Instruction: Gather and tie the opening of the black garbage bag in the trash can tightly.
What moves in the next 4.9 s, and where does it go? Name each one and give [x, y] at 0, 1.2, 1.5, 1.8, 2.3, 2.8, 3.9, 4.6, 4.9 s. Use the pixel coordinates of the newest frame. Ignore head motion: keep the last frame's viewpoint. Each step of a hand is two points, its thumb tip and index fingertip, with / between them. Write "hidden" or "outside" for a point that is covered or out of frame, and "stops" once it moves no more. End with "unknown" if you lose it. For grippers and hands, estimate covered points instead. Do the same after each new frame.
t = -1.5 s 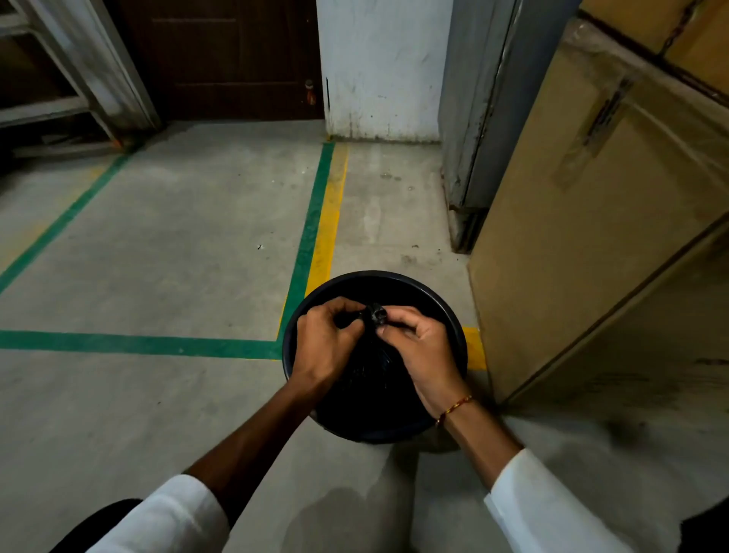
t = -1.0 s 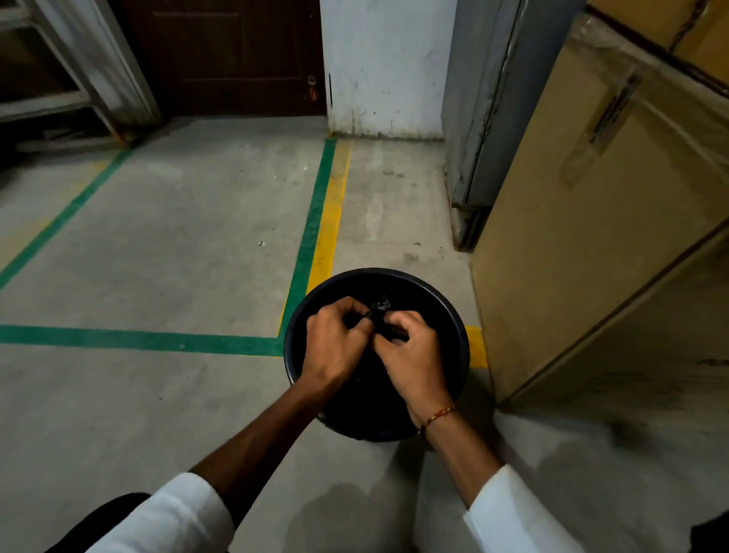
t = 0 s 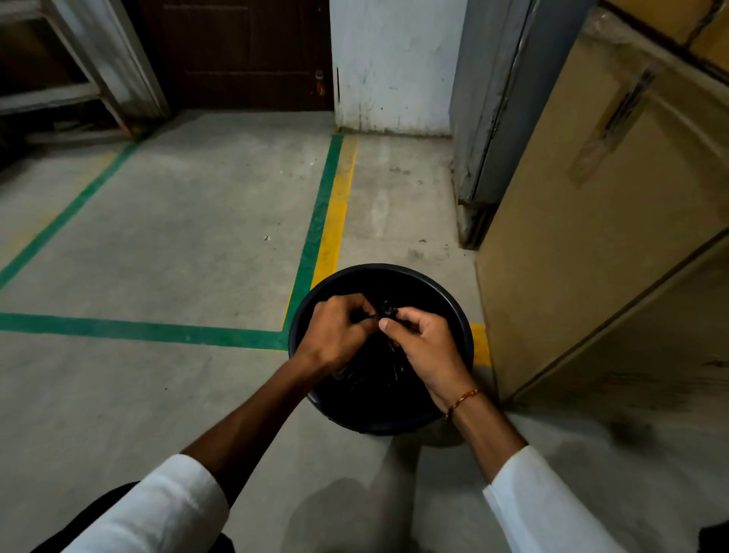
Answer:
left hand: [378, 318]/[375, 321] [381, 319]/[383, 311] [382, 316]/[382, 319] [378, 319]/[382, 320] [376, 322]/[380, 325] [388, 325]/[379, 327] [358, 339]/[359, 347] [357, 316]/[356, 325] [338, 300]/[335, 312]
right hand: [381, 320]/[376, 321] [386, 326]/[388, 322] [389, 327]/[406, 310] [385, 323]/[397, 307] [390, 328]/[394, 310] [393, 340]/[401, 310] [386, 328]/[380, 326] [396, 323]/[381, 324] [382, 329]/[391, 311]

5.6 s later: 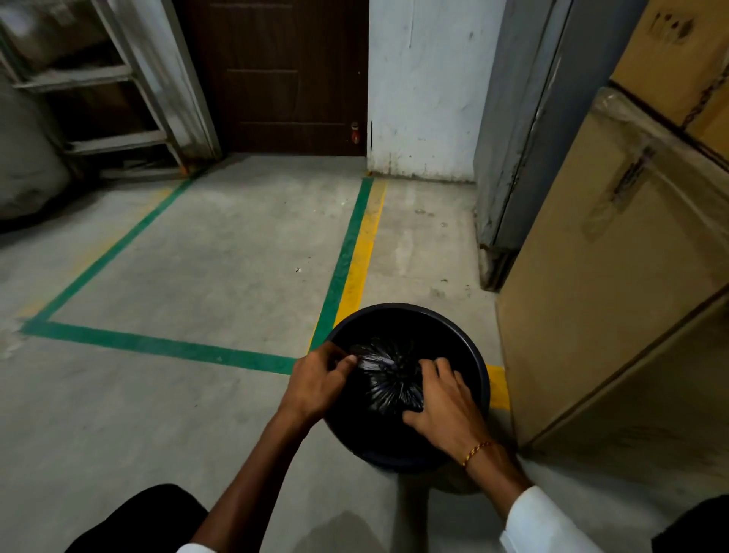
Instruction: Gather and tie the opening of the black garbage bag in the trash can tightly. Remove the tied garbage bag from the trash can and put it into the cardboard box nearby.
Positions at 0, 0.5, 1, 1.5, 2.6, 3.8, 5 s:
filled black garbage bag: [393, 382] [390, 359] [395, 297] [400, 329] hidden hidden hidden
left hand: [353, 352]/[348, 358] [329, 344]/[321, 335] [317, 296]/[335, 297] [334, 303]/[364, 309] outside unknown
right hand: [401, 412]/[417, 361] [404, 372]/[422, 330] [440, 270]/[442, 251] [454, 233]/[438, 244] outside unknown

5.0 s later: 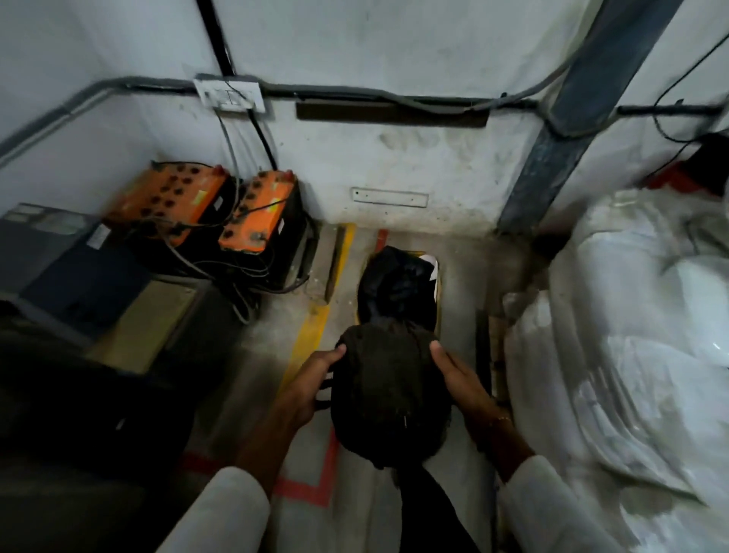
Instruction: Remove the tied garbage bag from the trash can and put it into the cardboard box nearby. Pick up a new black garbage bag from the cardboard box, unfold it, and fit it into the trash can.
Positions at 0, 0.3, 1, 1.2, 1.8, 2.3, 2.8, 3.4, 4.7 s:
filled black garbage bag: [390, 393] [410, 267] [404, 271] [401, 266] [381, 210] hidden hidden hidden hidden
left hand: [346, 347]/[349, 358] [386, 264]/[373, 265] [396, 276]/[381, 271] [390, 268]/[379, 265] [308, 237]/[309, 242] outside unknown
right hand: [429, 342]/[419, 348] [435, 250]/[429, 259] [416, 271]/[424, 271] [411, 261]/[420, 264] [307, 233]/[303, 235] outside unknown

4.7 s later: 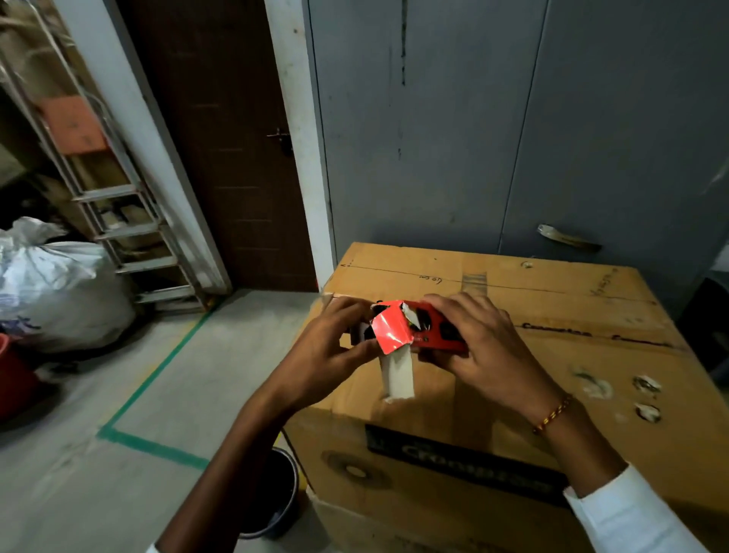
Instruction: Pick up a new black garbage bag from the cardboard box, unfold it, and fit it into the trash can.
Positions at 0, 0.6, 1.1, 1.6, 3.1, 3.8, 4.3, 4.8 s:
red garbage bag carton: [419, 327] [371, 314] [401, 317] [399, 315] [399, 315] hidden hidden hidden
new black garbage bag: hidden [305, 285] [293, 275] [305, 283] [132, 341] [176, 362] [213, 401] [236, 456]
left hand: [386, 335]/[388, 315] [275, 274]/[286, 284] [262, 265]/[267, 270] [275, 272]/[287, 282] [85, 308]/[122, 326] [155, 367]/[163, 366] [192, 406]/[202, 400] [224, 465]/[230, 455]
right hand: [419, 356]/[421, 296] [366, 341]/[384, 294] [399, 334]/[429, 294] [323, 260]/[317, 264] [144, 340]/[135, 331] [194, 370]/[183, 361] [223, 414]/[215, 408] [254, 468]/[254, 461]

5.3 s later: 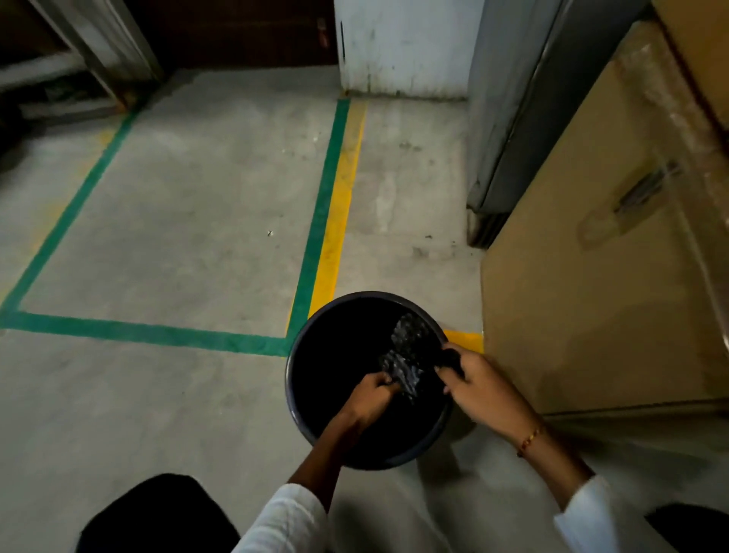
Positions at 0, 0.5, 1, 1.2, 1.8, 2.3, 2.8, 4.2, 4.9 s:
new black garbage bag: [410, 359] [367, 343] [359, 381] [362, 385] [380, 363] [369, 354] [374, 356] [373, 371] [368, 391]
left hand: [402, 389]/[402, 399] [313, 339]/[312, 343] [283, 337]/[293, 347] [296, 339]/[300, 360] [269, 338]/[277, 359] [256, 339]/[270, 354] [290, 360]/[292, 375] [364, 385]/[351, 366] [321, 466]/[327, 460]
right hand: [436, 366]/[421, 359] [437, 374]/[414, 354] [413, 372]/[413, 366] [402, 354]/[429, 366] [472, 337]/[471, 333] [459, 308]/[447, 296] [465, 354]/[450, 335] [436, 351]/[432, 337] [452, 449]/[446, 438]

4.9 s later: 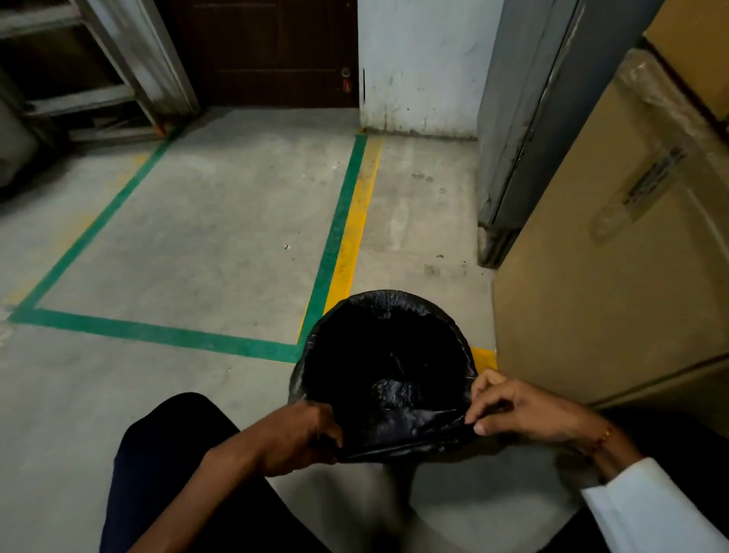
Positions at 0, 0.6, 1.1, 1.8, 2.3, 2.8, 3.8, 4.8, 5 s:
left hand: [334, 452]/[340, 448] [283, 398]/[285, 395] [308, 373]/[319, 371] [313, 366]/[320, 366] unknown
right hand: [472, 434]/[464, 425] [484, 439]/[477, 445] [463, 353]/[451, 353] [463, 356]/[462, 369] unknown

